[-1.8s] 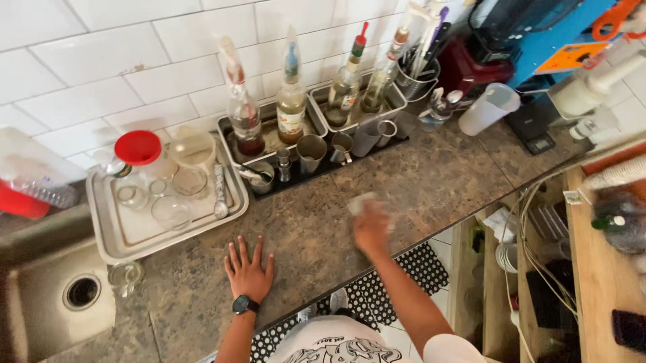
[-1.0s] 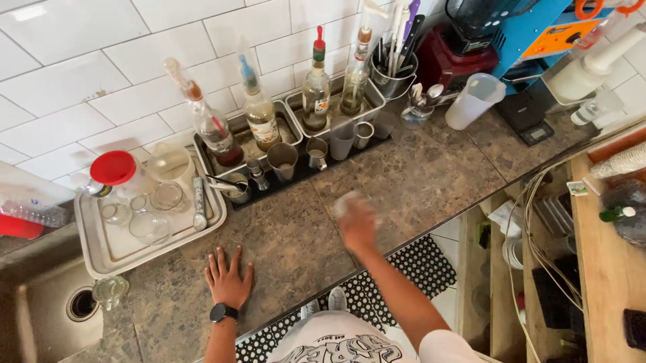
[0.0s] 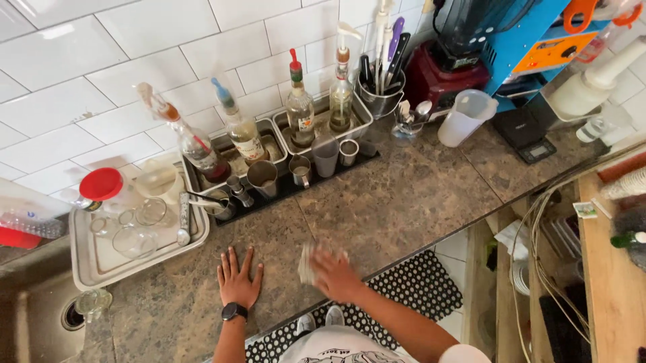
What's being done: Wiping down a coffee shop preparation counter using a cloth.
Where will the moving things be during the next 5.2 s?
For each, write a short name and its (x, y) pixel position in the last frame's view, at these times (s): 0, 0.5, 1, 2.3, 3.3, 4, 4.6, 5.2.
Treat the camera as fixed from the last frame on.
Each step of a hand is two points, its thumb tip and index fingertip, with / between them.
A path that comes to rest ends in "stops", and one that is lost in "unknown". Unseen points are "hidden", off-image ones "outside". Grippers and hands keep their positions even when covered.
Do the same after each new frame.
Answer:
small gray-white wiping cloth: (313, 263) (365, 202) (352, 242) (334, 247) (385, 221) (391, 226) (315, 247) (350, 239)
left hand: (262, 267)/(250, 247) (264, 265)/(250, 246) (263, 265)/(249, 246) (263, 262)/(248, 243) (273, 239)/(262, 229) (287, 251)/(283, 240) (287, 251)/(285, 237) (287, 250)/(285, 234)
right hand: (312, 281)/(309, 257) (359, 211)/(366, 193) (336, 254)/(346, 244) (337, 262)/(329, 241) (382, 233)/(382, 211) (382, 235)/(390, 218) (310, 261)/(313, 241) (345, 249)/(350, 233)

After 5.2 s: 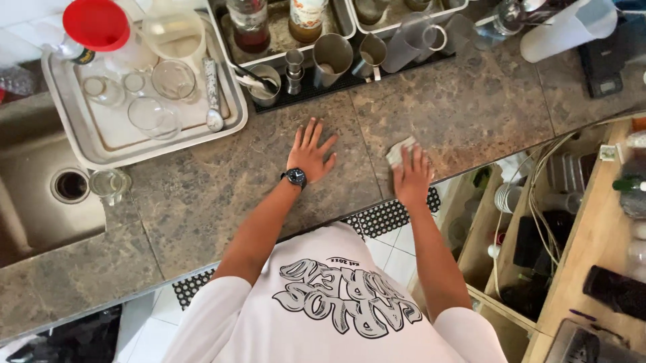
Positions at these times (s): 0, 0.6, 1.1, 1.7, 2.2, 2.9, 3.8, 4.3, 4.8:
small gray-white wiping cloth: (404, 154) (394, 156) (355, 171) (347, 180) (406, 151) (426, 131) (407, 159) (391, 153) (419, 133)
left hand: (335, 156)/(333, 138) (331, 153)/(335, 133) (334, 155)/(340, 132) (335, 157)/(340, 136) (337, 154)/(341, 133) (341, 154)/(340, 126) (342, 148)/(338, 122) (341, 145)/(335, 120) (342, 139)/(323, 117)
right hand: (397, 164)/(403, 147) (392, 171)/(392, 148) (351, 187)/(351, 165) (342, 196)/(340, 174) (395, 162)/(408, 143) (417, 146)/(427, 123) (407, 175)/(404, 153) (391, 171)/(386, 148) (412, 147)/(420, 124)

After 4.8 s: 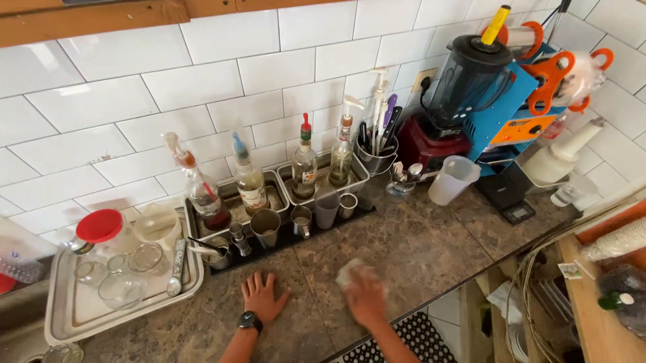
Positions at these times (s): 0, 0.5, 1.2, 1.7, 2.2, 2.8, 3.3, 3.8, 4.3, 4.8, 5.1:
small gray-white wiping cloth: (352, 273) (394, 263) (371, 257) (380, 264) (341, 301) (326, 308) (318, 283) (370, 255) (375, 272) (322, 323) (373, 263)
left hand: (288, 289)/(271, 273) (294, 287)/(288, 265) (297, 288)/(290, 267) (293, 288)/(286, 267) stops
right hand: (349, 287)/(351, 265) (384, 270)/(395, 253) (365, 268)/(372, 250) (377, 277)/(382, 257) (346, 315)/(334, 293) (328, 327)/(322, 306) (318, 300)/(314, 277) (365, 267)/(372, 248) (373, 285)/(375, 264) (326, 342)/(316, 321) (365, 273)/(373, 255)

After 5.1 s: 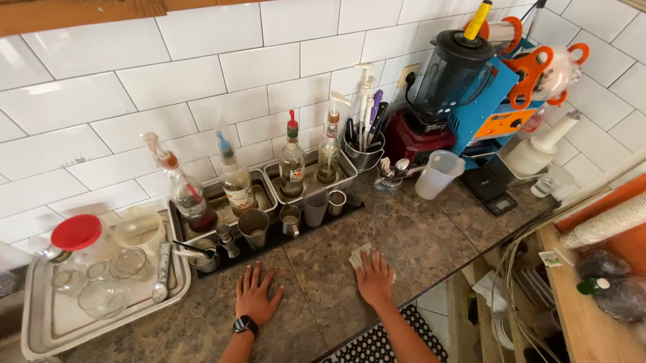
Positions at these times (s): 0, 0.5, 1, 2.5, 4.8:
small gray-white wiping cloth: (363, 258) (332, 301) (304, 285) (381, 252) (337, 263)
right hand: (356, 269)/(363, 251) (326, 313)/(328, 311) (303, 303)/(298, 284) (373, 260)/(381, 244) (334, 275)/(333, 257)

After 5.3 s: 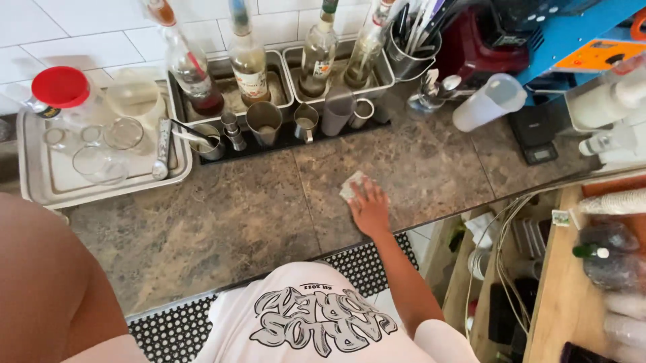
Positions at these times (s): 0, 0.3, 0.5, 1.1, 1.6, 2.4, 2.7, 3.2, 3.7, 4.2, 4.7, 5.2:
small gray-white wiping cloth: (355, 188) (367, 170) (346, 194) (321, 193) (345, 171) (309, 215) (400, 177) (340, 211) (319, 208) (372, 159) (391, 181) (310, 219)
right hand: (349, 200)/(350, 181) (359, 185)/(365, 166) (345, 211)/(340, 193) (321, 210)/(314, 190) (341, 183)/(342, 164) (309, 230)/(303, 212) (388, 186)/(400, 170) (337, 229)/(335, 206) (315, 227)/(312, 206) (364, 170)/(375, 150) (382, 190)/(392, 171) (310, 238)/(303, 217)

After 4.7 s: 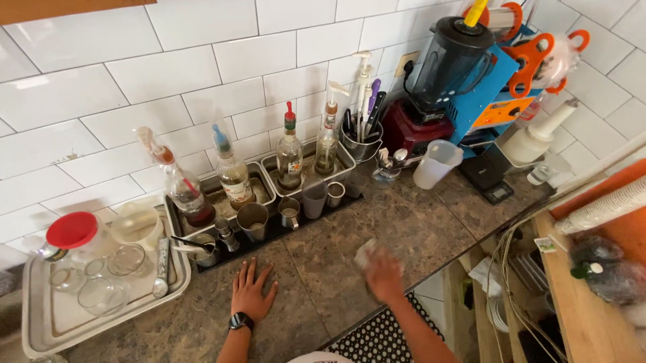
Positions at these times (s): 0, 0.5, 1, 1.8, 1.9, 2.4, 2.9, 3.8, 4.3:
small gray-white wiping cloth: (368, 255) (303, 311) (351, 250) (340, 258) (312, 281) (392, 242) (337, 295) (387, 254) (308, 306)
right hand: (363, 265)/(367, 246) (307, 330)/(297, 311) (346, 262)/(350, 242) (338, 274)/(339, 251) (312, 298)/(306, 276) (382, 249)/(392, 234) (344, 307)/(333, 289) (384, 263)/(389, 247) (312, 323)/(304, 305)

